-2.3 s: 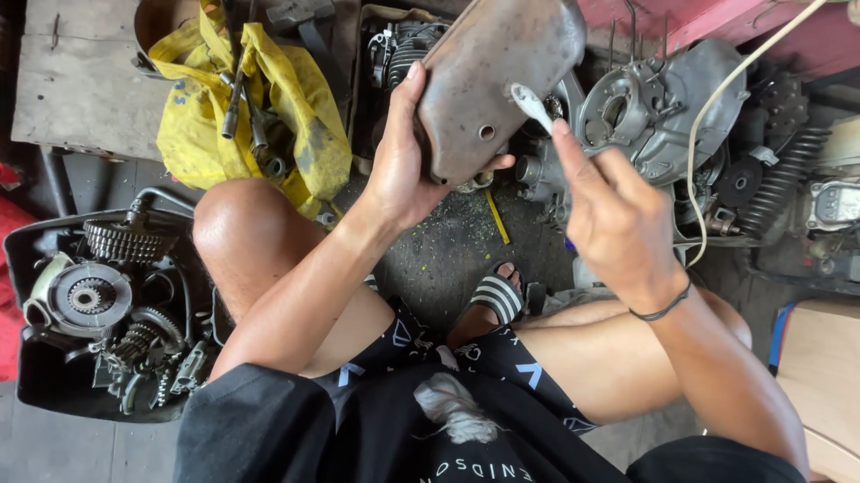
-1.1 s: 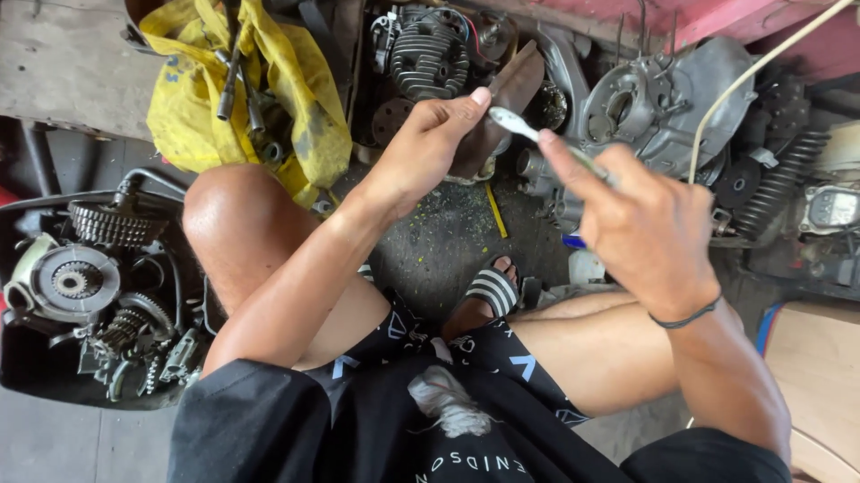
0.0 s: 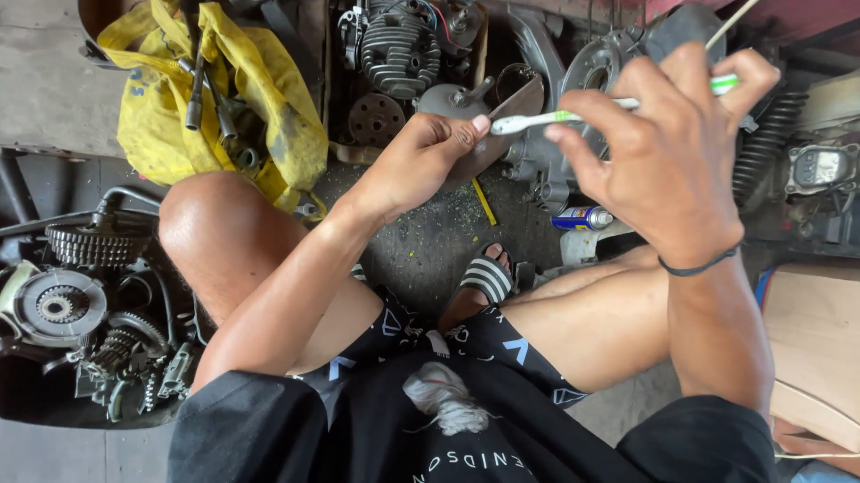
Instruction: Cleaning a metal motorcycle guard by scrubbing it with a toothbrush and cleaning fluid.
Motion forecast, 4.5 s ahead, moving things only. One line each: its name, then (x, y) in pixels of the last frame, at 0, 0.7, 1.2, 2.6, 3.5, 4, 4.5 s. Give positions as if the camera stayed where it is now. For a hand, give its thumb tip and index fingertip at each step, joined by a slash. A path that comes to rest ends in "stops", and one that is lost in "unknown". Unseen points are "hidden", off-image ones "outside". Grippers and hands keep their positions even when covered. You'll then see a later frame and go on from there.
rusty metal motorcycle guard: (494, 131) (502, 132) (500, 129) (499, 124) (507, 117) (510, 104) (515, 97)
white and green toothbrush: (611, 106) (579, 127) (586, 125) (585, 110) (621, 91) (618, 86) (634, 76)
left hand: (481, 124)/(481, 169) (489, 135)/(490, 182) (483, 129)/(479, 178) (480, 119)/(493, 163) (467, 106)/(468, 157) (494, 167)/(483, 155) (492, 160)/(451, 155)
right hand: (561, 114)/(577, 107) (501, 162)/(535, 147) (503, 159)/(536, 139) (500, 144)/(533, 121) (539, 111)/(591, 97) (533, 104)/(577, 97) (544, 96)/(595, 87)

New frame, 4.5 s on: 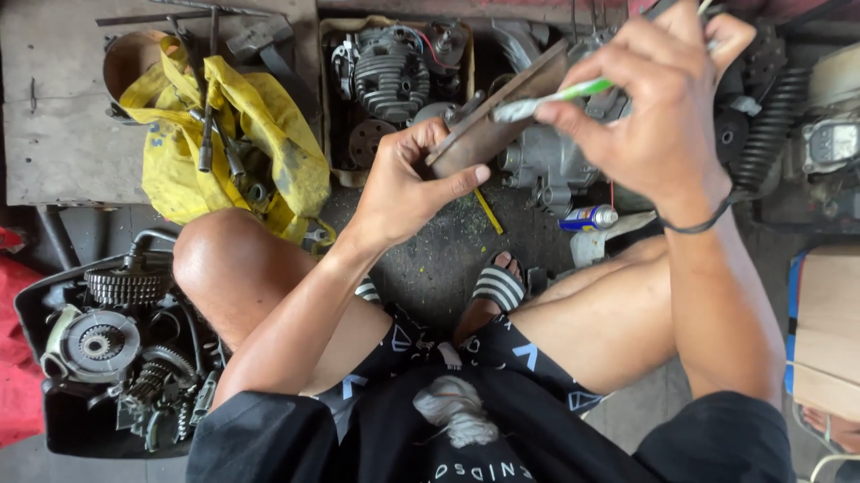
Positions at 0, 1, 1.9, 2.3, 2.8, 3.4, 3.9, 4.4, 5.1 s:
rusty metal motorcycle guard: (494, 114) (499, 119) (501, 108) (492, 99) (493, 105) (477, 101) (480, 111) (481, 109) (483, 104)
white and green toothbrush: (605, 83) (607, 91) (629, 77) (570, 120) (560, 134) (587, 113) (595, 109) (597, 106) (574, 127)
left hand: (479, 175)/(440, 173) (480, 184)/(424, 180) (480, 181)/(441, 172) (475, 176)/(447, 155) (473, 179)/(467, 131) (462, 173)/(459, 131) stops
right hand: (521, 110)/(570, 97) (525, 124)/(569, 105) (544, 92)/(590, 85) (496, 149)/(535, 121) (481, 158)/(529, 136) (495, 118)/(550, 107) (517, 121)/(559, 110) (513, 119)/(563, 112) (488, 138)/(541, 126)

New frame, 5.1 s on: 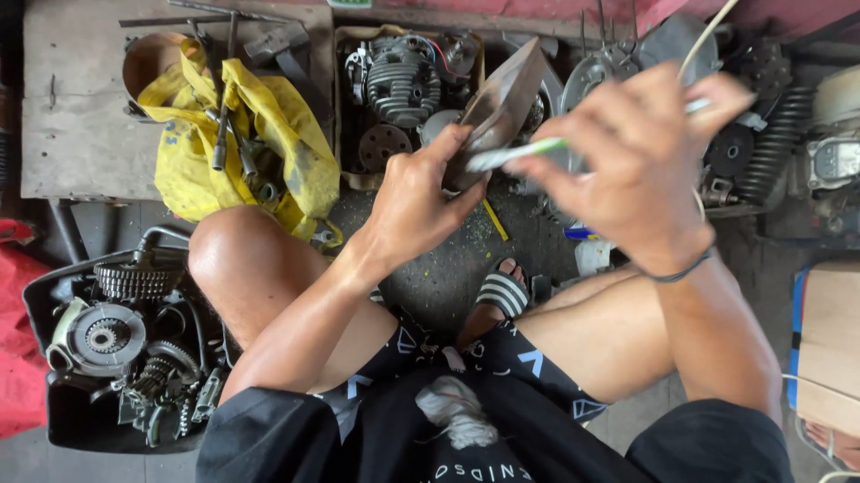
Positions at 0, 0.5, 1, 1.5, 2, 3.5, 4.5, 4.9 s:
rusty metal motorcycle guard: (496, 114) (501, 121) (498, 123) (498, 122) (514, 114) (483, 155) (464, 149) (483, 156)
white and green toothbrush: (585, 138) (573, 143) (584, 147) (604, 139) (682, 102) (614, 117) (543, 178) (549, 179)
left hand: (472, 186)/(477, 138) (477, 193)/(486, 139) (475, 192)/(486, 145) (475, 189)/(485, 137) (477, 200)/(490, 154) (493, 197)/(480, 190) (479, 191)/(483, 176) (485, 206)/(485, 194)
right hand: (499, 148)/(552, 137) (490, 158)/(535, 142) (502, 156)/(547, 148) (500, 153)/(568, 143) (633, 118)/(635, 83) (572, 135)/(567, 97) (532, 175)/(533, 174) (515, 179)/(532, 175)

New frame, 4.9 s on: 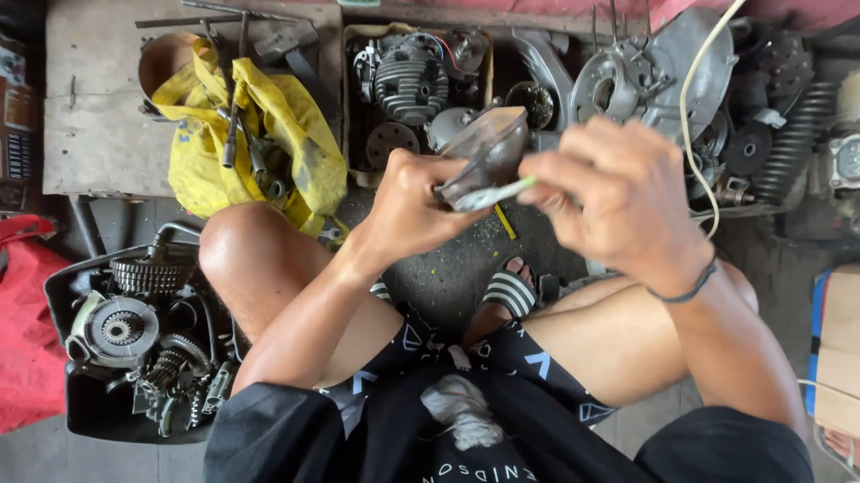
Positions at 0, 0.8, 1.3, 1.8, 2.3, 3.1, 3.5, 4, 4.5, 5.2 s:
rusty metal motorcycle guard: (484, 153) (481, 162) (478, 163) (475, 161) (479, 163) (473, 161) (460, 167) (458, 193) (460, 182) (486, 158)
white and green toothbrush: (551, 176) (583, 137) (583, 145) (573, 145) (574, 147) (598, 123) (584, 148) (590, 130) (558, 130) (510, 147)
left hand: (486, 203)/(486, 191) (475, 205)/(480, 183) (472, 206)/(479, 176) (469, 202)/(473, 178) (480, 199)/(486, 162) (444, 142)/(456, 127) (429, 117)/(439, 124) (449, 129)/(459, 143) (439, 111)/(463, 122) (456, 131)/(493, 126)
right hand: (516, 176)/(533, 172) (504, 176)/(540, 154) (498, 182)/(545, 165) (494, 183)/(535, 166) (497, 182)/(536, 164) (533, 147)/(560, 136) (513, 182)/(541, 161) (510, 168)/(544, 145) (529, 163)/(517, 131) (492, 170)/(481, 160)

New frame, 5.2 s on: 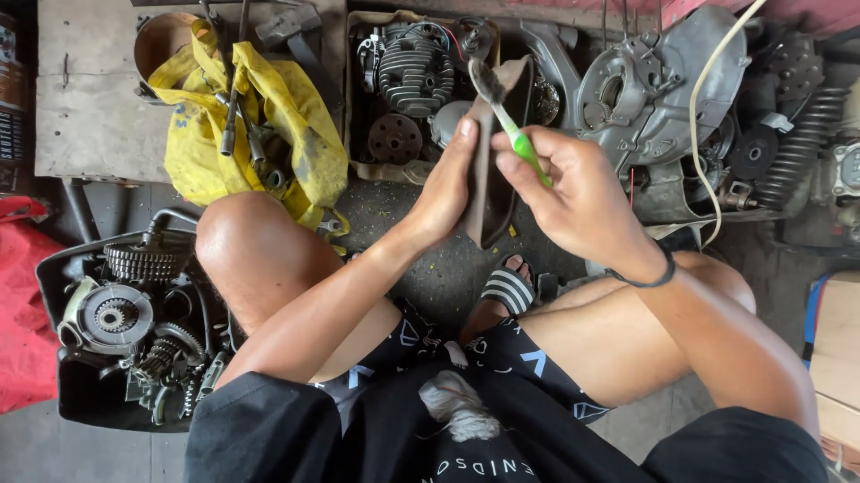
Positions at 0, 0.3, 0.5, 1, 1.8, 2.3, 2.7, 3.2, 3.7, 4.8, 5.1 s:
rusty metal motorcycle guard: (494, 154) (485, 155) (488, 148) (510, 159) (501, 142) (500, 130) (504, 133) (501, 121) (504, 127) (519, 148) (517, 144)
white and green toothbrush: (521, 142) (601, 98) (618, 112) (609, 143) (616, 150) (625, 137) (581, 160) (627, 138) (632, 134) (623, 152) (629, 144)
left hand: (467, 124)/(502, 122) (469, 134)/(491, 111) (516, 205)/(488, 100) (485, 228)/(502, 97) (483, 199)/(482, 76) (479, 189)/(474, 66) (459, 191)/(478, 68) (473, 183)/(468, 57) (479, 187)/(477, 64) (494, 207)/(507, 80) (492, 204)/(502, 77)
right hand: (502, 164)/(490, 154) (594, 106)/(593, 90) (595, 116)/(590, 106) (549, 175)/(593, 152) (553, 173)/(598, 157) (559, 158)/(620, 143) (530, 179)/(567, 161) (540, 159)/(612, 145) (553, 161)/(614, 140) (537, 190)/(603, 158) (535, 184)/(613, 152)

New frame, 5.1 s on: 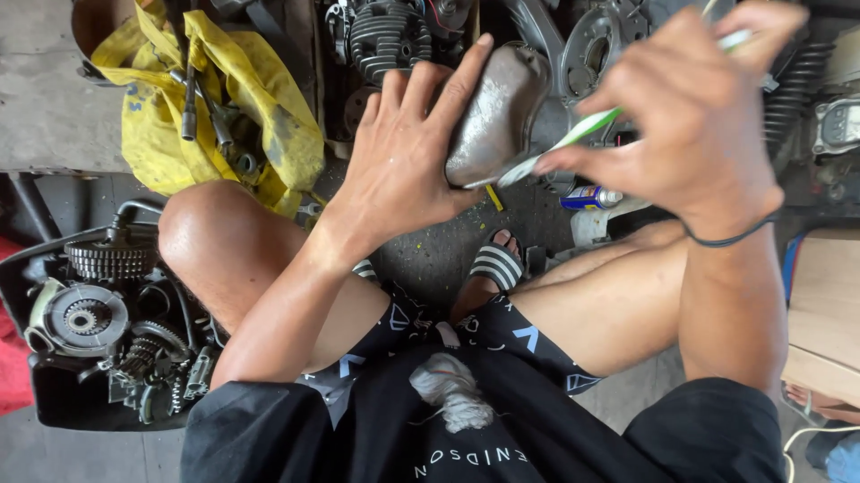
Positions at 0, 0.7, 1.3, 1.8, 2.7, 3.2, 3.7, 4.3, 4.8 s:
rusty metal motorcycle guard: (497, 115) (503, 133) (502, 136) (506, 141) (496, 124) (498, 133) (496, 140) (500, 139) (494, 123)
white and green toothbrush: (618, 113) (615, 122) (600, 138) (656, 93) (597, 128) (631, 104) (676, 79) (606, 132) (601, 136)
left hand: (473, 181)/(479, 40) (476, 198)/(503, 60) (470, 196)/(506, 65) (470, 208)/(513, 70) (480, 186)/(489, 57) (479, 199)/(500, 59) (471, 207)/(506, 62) (476, 198)/(506, 64) (467, 187)/(494, 49)
right hand: (519, 160)/(601, 122) (523, 184)/(593, 130) (512, 192)/(578, 147) (552, 146)/(642, 104) (484, 173)/(575, 139) (533, 169)/(616, 115) (563, 133)/(660, 89) (525, 191)/(587, 143) (502, 181)/(577, 141)

